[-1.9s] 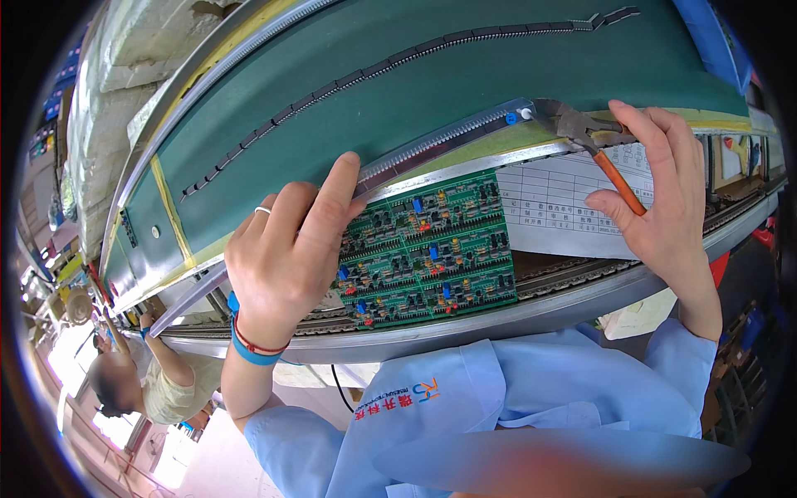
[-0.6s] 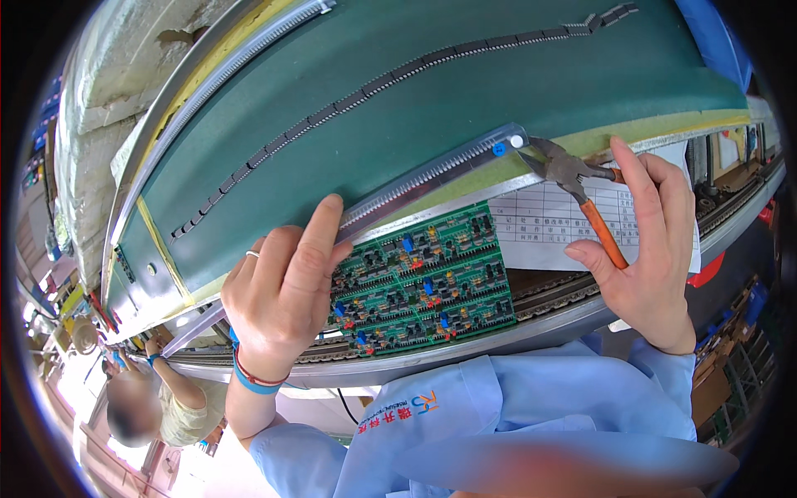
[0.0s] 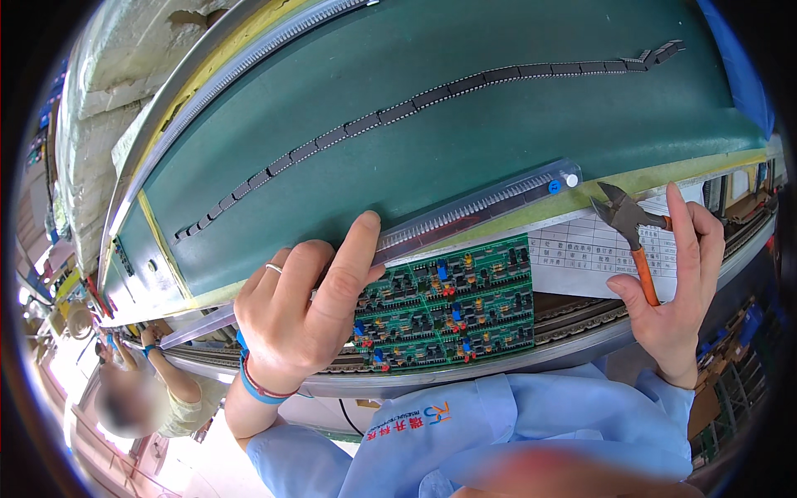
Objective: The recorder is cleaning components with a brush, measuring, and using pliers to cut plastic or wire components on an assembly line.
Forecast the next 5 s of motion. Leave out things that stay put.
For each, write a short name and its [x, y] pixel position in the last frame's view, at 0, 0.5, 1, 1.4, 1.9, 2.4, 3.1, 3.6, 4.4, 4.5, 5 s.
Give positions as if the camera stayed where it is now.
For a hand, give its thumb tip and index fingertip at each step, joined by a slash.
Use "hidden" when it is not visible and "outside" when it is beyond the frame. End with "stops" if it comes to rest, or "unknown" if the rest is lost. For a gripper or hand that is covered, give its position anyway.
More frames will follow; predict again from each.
orange-handled cutting pliers: [634, 233] [616, 227] [619, 223] [617, 233] [614, 220] [608, 216] [617, 217] [608, 210] [604, 206] [613, 204] [628, 198]
clear plastic chip tube with blue pin: [384, 245] [383, 244] [383, 240] [380, 242] [379, 241] [376, 238] [378, 237] [375, 231] [377, 223] stops
small white stopper pin: [572, 181] [567, 181] [571, 178] [565, 176] [565, 175] [557, 171] [563, 173] [554, 162] [550, 152] stops
row of black IC chips: [430, 228] [431, 227] [430, 225] [428, 224] [425, 223] [419, 221] [422, 220] [418, 212] [420, 205] [423, 201] [413, 203]
left hand: [367, 263]/[367, 217] [371, 262]/[368, 217] [369, 259]/[368, 213] [367, 263]/[365, 212] [368, 262]/[365, 213] [366, 258]/[366, 212] [366, 259]/[366, 210] [362, 253]/[364, 207] [364, 247]/[368, 205] stops
right hand: [608, 280]/[668, 188] [602, 275]/[656, 178] [602, 271]/[654, 174] [602, 285]/[654, 178] [614, 274]/[650, 171] [625, 269]/[642, 176] [631, 268]/[646, 175] [622, 267]/[643, 177] [627, 256]/[646, 170] [627, 263]/[644, 170] [627, 306]/[629, 189]

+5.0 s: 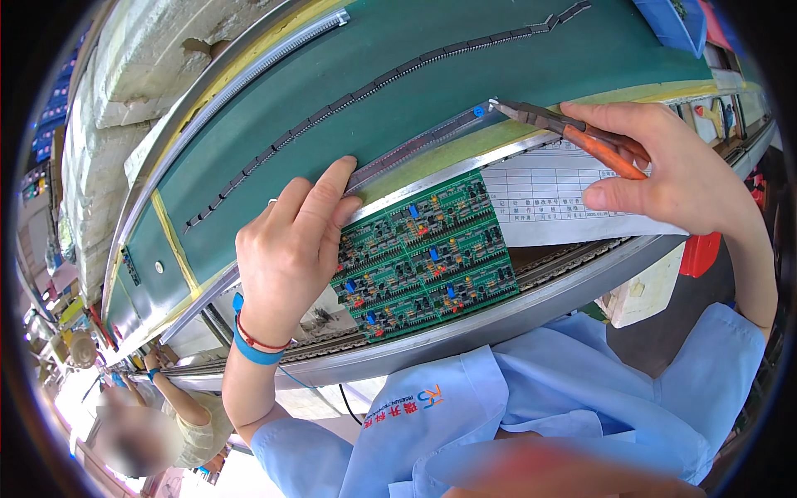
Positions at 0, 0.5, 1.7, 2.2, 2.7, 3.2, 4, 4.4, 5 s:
orange-handled cutting pliers: [568, 128] [559, 137] [653, 96] [658, 68] [665, 77] [672, 82] [673, 82] [674, 78] [678, 77]
clear plastic chip tube with blue pin: [355, 179] [358, 179] [411, 111] [519, 41] [529, 23] [487, 47] [328, 112] [260, 164] [203, 219]
small white stopper pin: [493, 103] [498, 104] [630, 38] [638, 20] hidden hidden hidden hidden hidden
row of black IC chips: [386, 162] [396, 160] [408, 89] [468, 38] [459, 26] [437, 47] [394, 83] [408, 86] [379, 100]
left hand: [351, 202]/[352, 162] [348, 204]/[349, 161] [414, 129]/[411, 94] [528, 55]/[513, 33] [539, 39]/[514, 15] [490, 72]/[478, 37] [322, 140]/[328, 93] [257, 187]/[261, 136] [216, 242]/[202, 194]
right hand: [595, 221]/[572, 127] [593, 191]/[575, 94] [637, 131]/[654, 82] [650, 100]/[672, 61] [654, 109]/[680, 72] [656, 108]/[682, 72] [656, 98]/[671, 64] [661, 95]/[673, 64] [666, 95]/[677, 68]

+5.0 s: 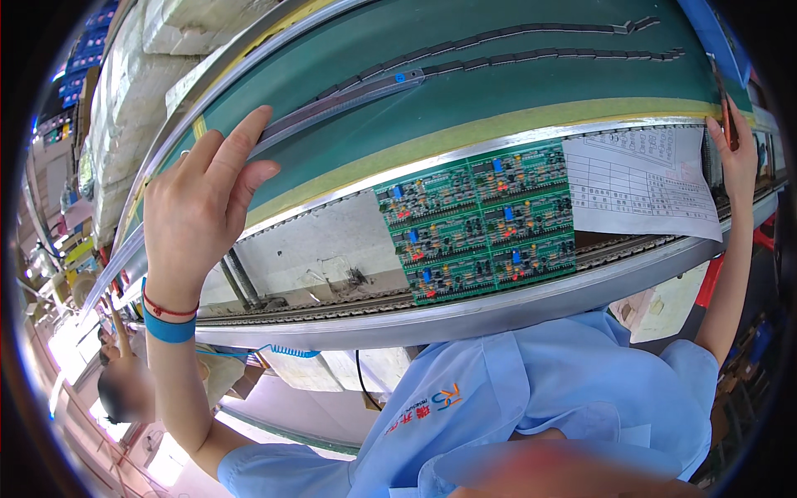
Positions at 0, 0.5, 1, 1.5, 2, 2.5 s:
orange-handled cutting pliers: [725, 106] [726, 102] [731, 103] [732, 103] [729, 104] [704, 112]
clear plastic chip tube with blue pin: [264, 137] [225, 177] [192, 213] [177, 233] [150, 268] [165, 306]
row of black IC chips: [461, 65] [448, 67] [415, 76] [398, 82] [410, 74] [410, 74]
left hand: [271, 166]/[270, 110] [234, 202]/[224, 153] [206, 226]/[194, 187] [185, 240]/[177, 209] [161, 270]/[147, 251] [172, 306]/[157, 294]
right hand: [713, 119]/[724, 97] [718, 121]/[728, 99] [723, 119]/[731, 97] [725, 117]/[732, 98] [723, 117]/[730, 96] [692, 136]/[700, 86]

